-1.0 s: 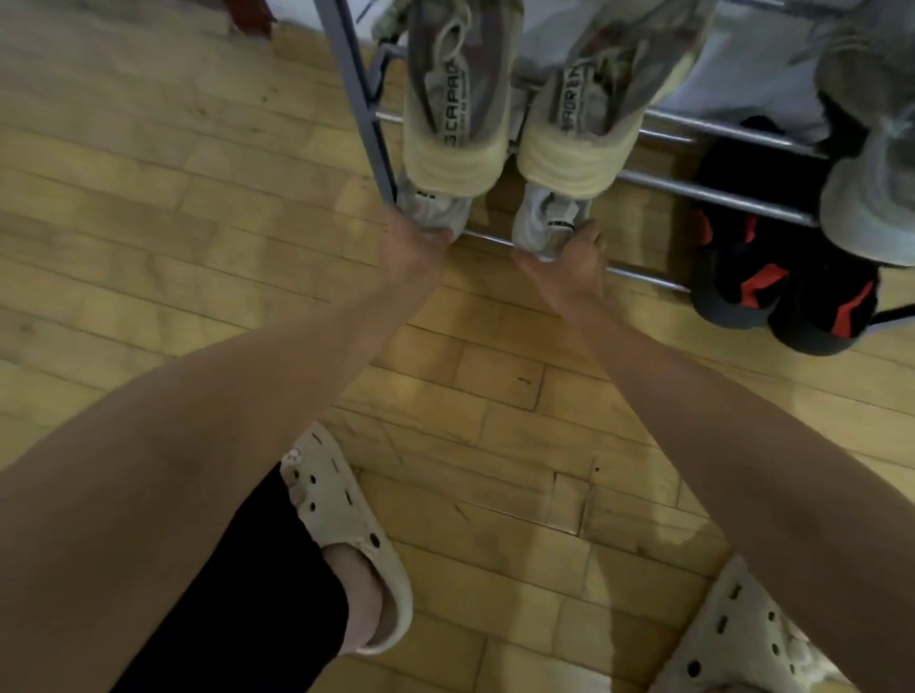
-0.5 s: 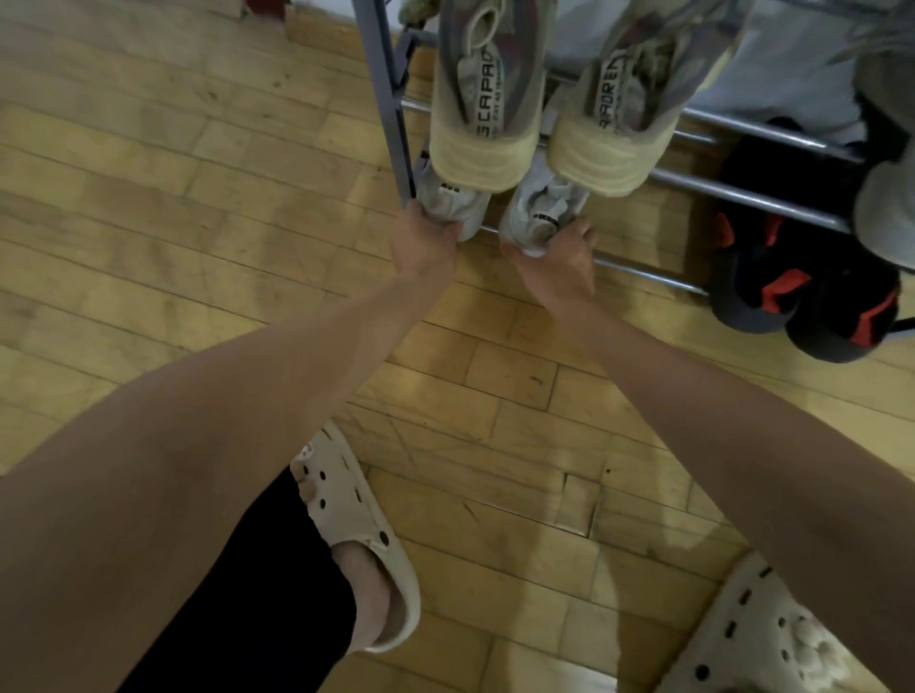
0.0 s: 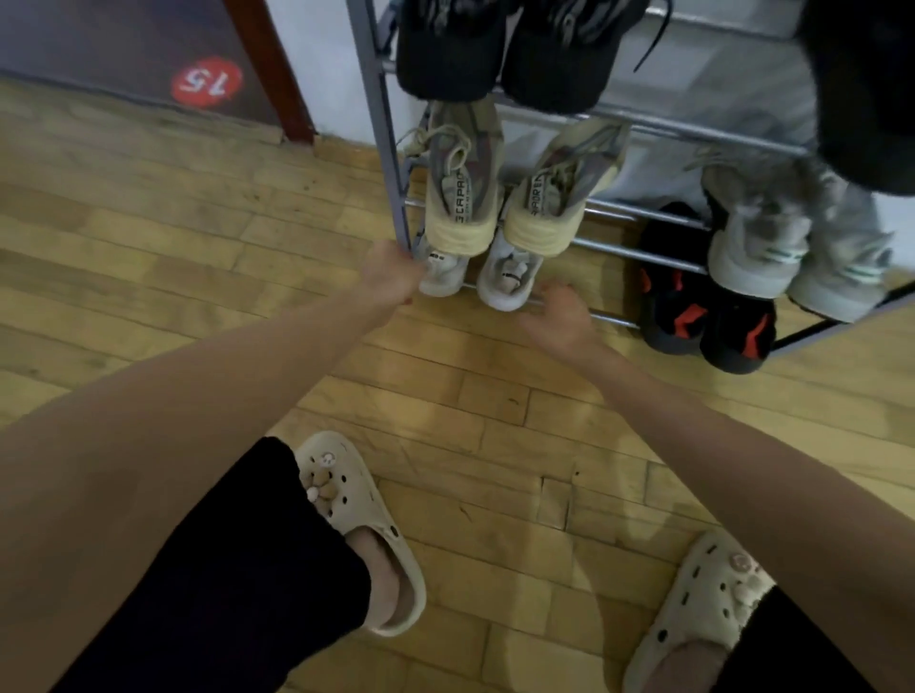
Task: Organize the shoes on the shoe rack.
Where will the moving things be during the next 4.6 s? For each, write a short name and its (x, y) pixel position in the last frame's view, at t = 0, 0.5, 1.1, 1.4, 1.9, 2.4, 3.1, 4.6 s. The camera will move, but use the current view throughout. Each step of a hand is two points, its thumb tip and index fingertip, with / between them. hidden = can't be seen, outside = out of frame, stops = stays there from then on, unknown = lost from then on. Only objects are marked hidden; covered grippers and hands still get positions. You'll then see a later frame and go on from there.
beige sneaker with lettered tongue: (463, 174) (464, 183) (496, 165) (528, 175) (516, 172) (535, 179) stops
beige sneaker with lettered tongue: (560, 186) (564, 189) (609, 186) (637, 193) (570, 188) (465, 177) (461, 156) (463, 164)
left hand: (423, 260)/(426, 264) (462, 208)/(438, 194) (482, 184)/(467, 157) (520, 200)/(509, 176) (516, 184)/(504, 220) (433, 182)/(441, 199) (421, 148)/(429, 159) (466, 221)/(437, 144)
right hand: (528, 311)/(528, 296) (556, 184)/(594, 187) (624, 213)/(619, 203) (661, 227)/(653, 210) (598, 215)/(590, 188) (522, 212)/(535, 173) (523, 226)/(535, 183) (533, 266)/(537, 202)

